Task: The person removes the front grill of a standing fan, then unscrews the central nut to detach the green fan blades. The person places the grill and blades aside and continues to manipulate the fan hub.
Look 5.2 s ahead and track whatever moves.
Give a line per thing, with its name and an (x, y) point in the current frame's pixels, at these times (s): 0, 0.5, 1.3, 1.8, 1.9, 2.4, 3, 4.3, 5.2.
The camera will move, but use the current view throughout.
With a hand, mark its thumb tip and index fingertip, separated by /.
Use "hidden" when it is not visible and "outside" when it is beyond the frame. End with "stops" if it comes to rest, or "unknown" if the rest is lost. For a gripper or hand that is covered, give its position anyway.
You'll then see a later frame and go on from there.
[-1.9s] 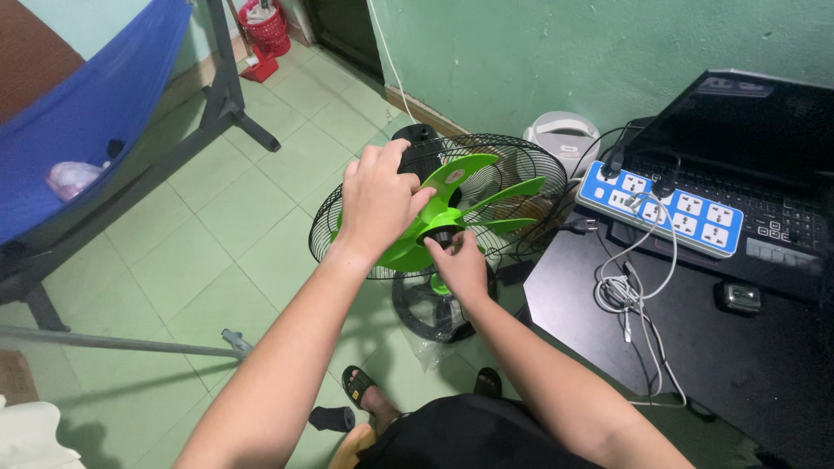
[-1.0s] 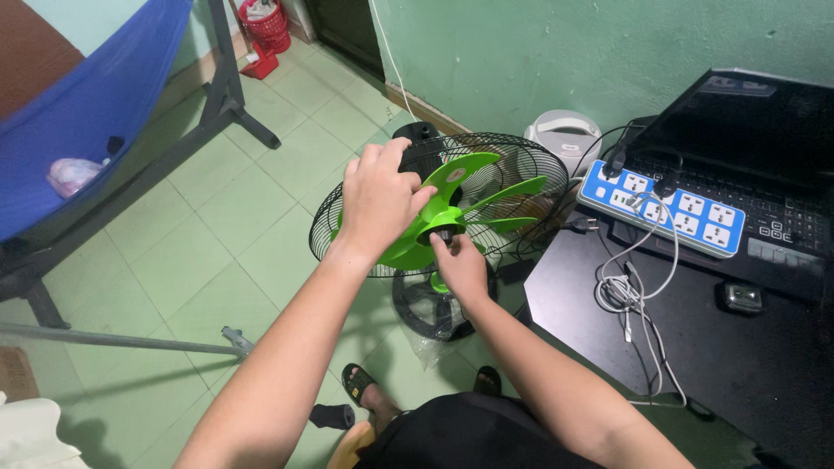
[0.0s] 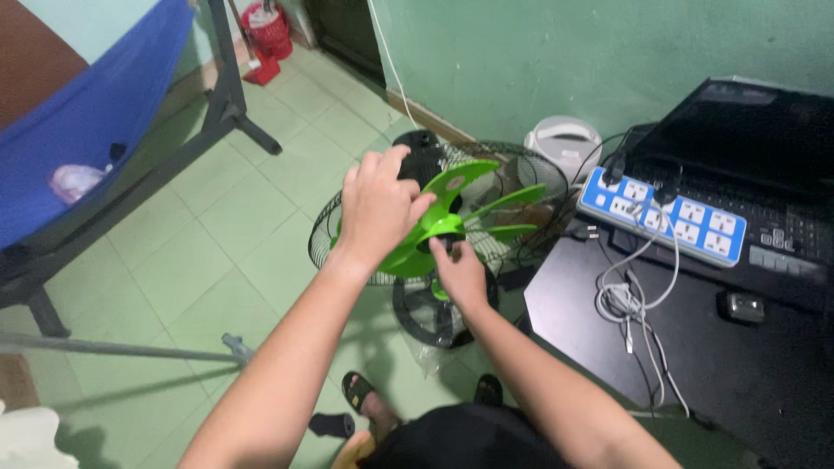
green fan blade: (439, 225) (438, 229) (439, 231) (438, 230) (438, 231) (438, 232) (438, 232) (438, 233) (420, 238)
round black blade cap nut: (444, 244) (441, 246) (443, 248) (440, 247) (442, 248) (440, 248) (440, 247) (441, 249) (479, 283)
right hand: (432, 246)/(447, 257) (435, 247)/(443, 265) (433, 249)/(446, 260) (437, 248)/(444, 264) (436, 249)/(448, 259) (435, 250)/(441, 263) (437, 251)/(441, 266) (442, 252)/(436, 265) (484, 294)/(472, 292)

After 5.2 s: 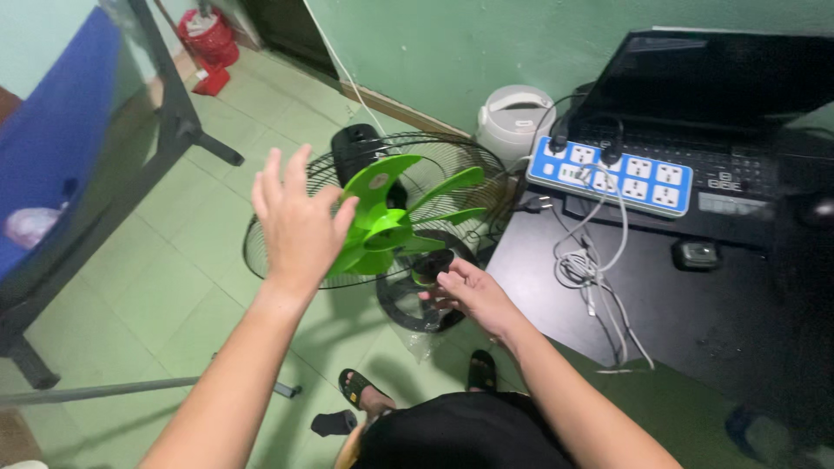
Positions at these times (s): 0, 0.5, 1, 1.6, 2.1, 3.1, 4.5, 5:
green fan blade: (384, 228) (384, 228) (384, 228) (384, 228) (384, 228) (384, 228) (422, 234) (426, 236)
round black blade cap nut: (433, 266) (447, 253) (482, 280) (643, 303) outside outside hidden hidden
left hand: (354, 205)/(339, 196) (366, 221)/(337, 185) (459, 280)/(468, 286) (610, 300)/(603, 300) (739, 321)/(724, 323) (781, 240)/(769, 242) (413, 243)/(434, 250) (421, 244)/(430, 245)
right hand: (442, 275)/(431, 275) (457, 270)/(436, 252) (493, 300)/(475, 274) (643, 314)/(629, 307) outside/(831, 317) outside (432, 222)/(430, 223) (437, 222)/(421, 236)

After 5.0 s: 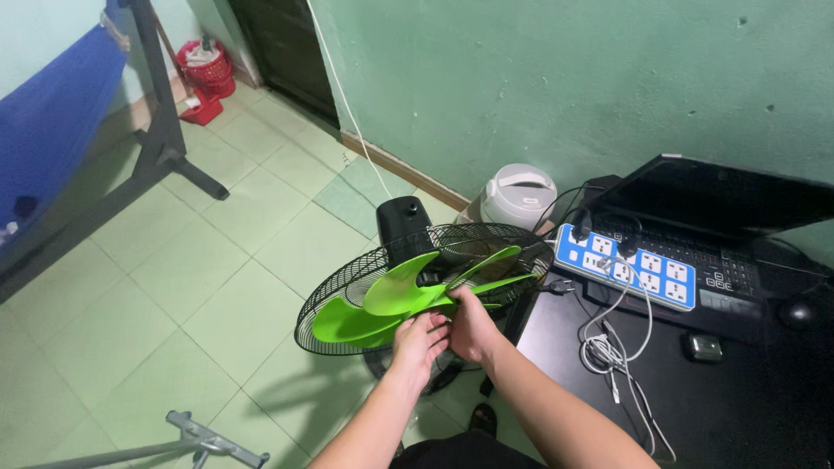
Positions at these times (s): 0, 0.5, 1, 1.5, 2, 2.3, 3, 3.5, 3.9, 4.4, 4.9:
right hand: (451, 291)/(430, 303) (451, 291)/(433, 302) (453, 287)/(437, 296) (452, 287)/(442, 285) (450, 285)/(440, 288) (443, 285)/(435, 283) (472, 294)/(486, 268) (462, 348)/(475, 331) (465, 331)/(466, 323) (484, 304)/(485, 291) (487, 299)/(503, 272)

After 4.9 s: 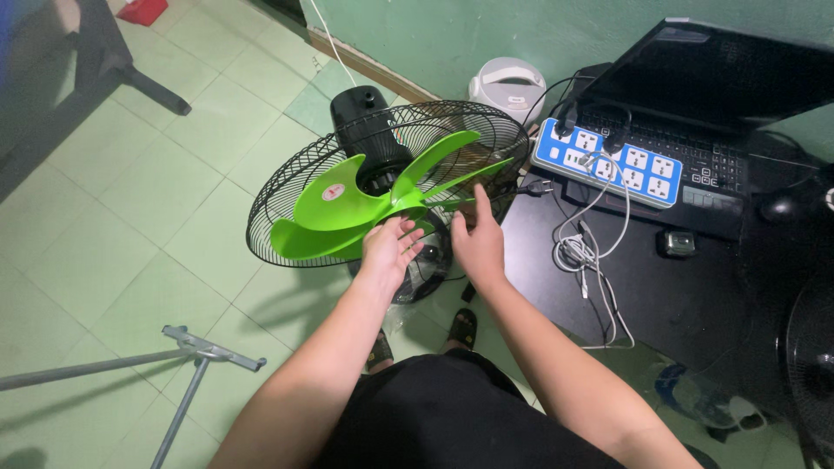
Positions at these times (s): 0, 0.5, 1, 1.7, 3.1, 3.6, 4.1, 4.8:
right hand: (457, 215)/(476, 186) (434, 285)/(437, 274) (452, 228)/(458, 217) (454, 212)/(483, 189) (452, 222)/(485, 192) (445, 290)/(457, 271) (432, 232)/(436, 219) (434, 224)/(460, 199)

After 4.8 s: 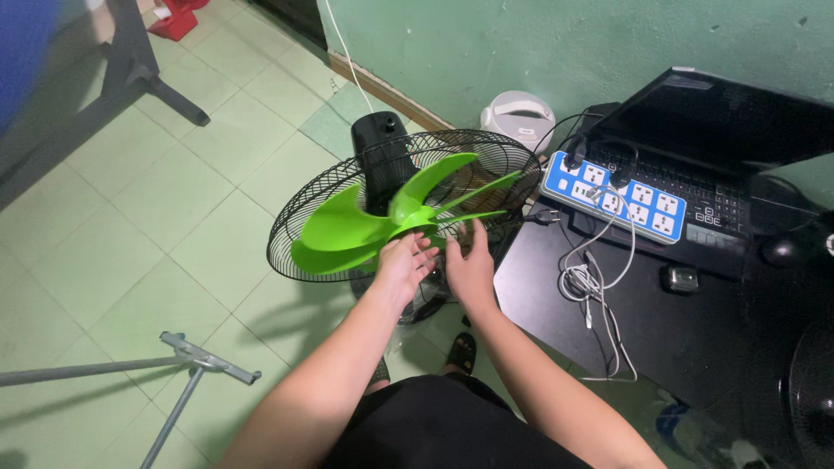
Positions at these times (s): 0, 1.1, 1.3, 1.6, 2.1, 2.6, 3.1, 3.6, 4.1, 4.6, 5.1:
green fan blade: (412, 223) (410, 223) (412, 222) (414, 223) (421, 223) (424, 221) (429, 231) (443, 253) (472, 299) (651, 353) outside
left hand: (413, 234)/(421, 235) (408, 235)/(422, 238) (411, 234)/(422, 238) (410, 234)/(420, 236) (413, 233)/(423, 235) (414, 237)/(428, 237) (424, 259)/(434, 263) (308, 279)/(320, 277) (420, 275)/(458, 262) (585, 317)/(620, 334) (804, 344)/(830, 386)
right hand: (450, 240)/(475, 217) (445, 299)/(452, 286) (441, 284)/(445, 276) (448, 235)/(457, 230) (430, 228)/(434, 226) (427, 219)/(431, 227) (432, 234)/(442, 231) (454, 257)/(459, 241) (474, 274)/(500, 273) (668, 339)/(683, 335) outside

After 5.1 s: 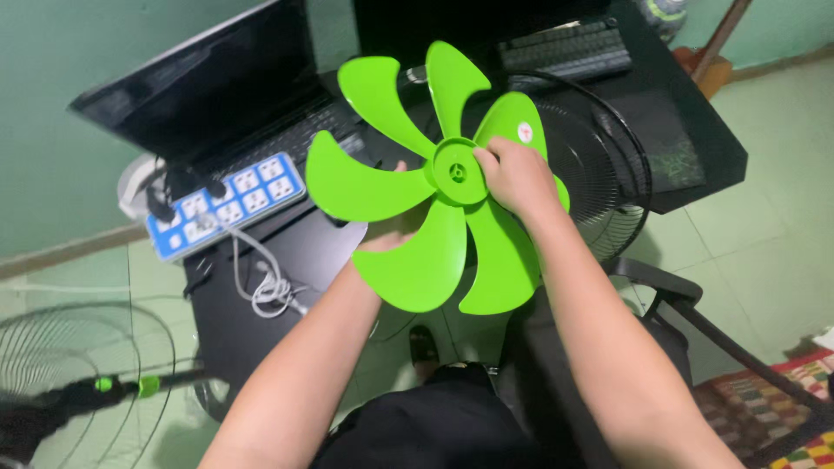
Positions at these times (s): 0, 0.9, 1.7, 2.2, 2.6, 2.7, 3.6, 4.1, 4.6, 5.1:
green fan blade: (457, 172) (502, 160) (472, 153) stops
black ribbed grill lock nut: (36, 409) (36, 409) (36, 409) (36, 409) (84, 376) (85, 381) (73, 379) (74, 374) (76, 368) (86, 368)
left hand: (387, 159)/(432, 163) (420, 165)/(431, 174) (163, 275)/(184, 262) (68, 415)/(104, 398) (81, 389)/(107, 378) (84, 389)/(115, 375) (81, 384)/(122, 375) outside outside outside
right hand: (479, 150)/(487, 155) (521, 154)/(525, 158) (315, 154)/(317, 147) (101, 384)/(119, 361) (97, 381)/(128, 351) (96, 382)/(131, 350) (96, 366)/(127, 367) (94, 354)/(121, 360) (95, 358)/(118, 364) (120, 336)/(133, 354)

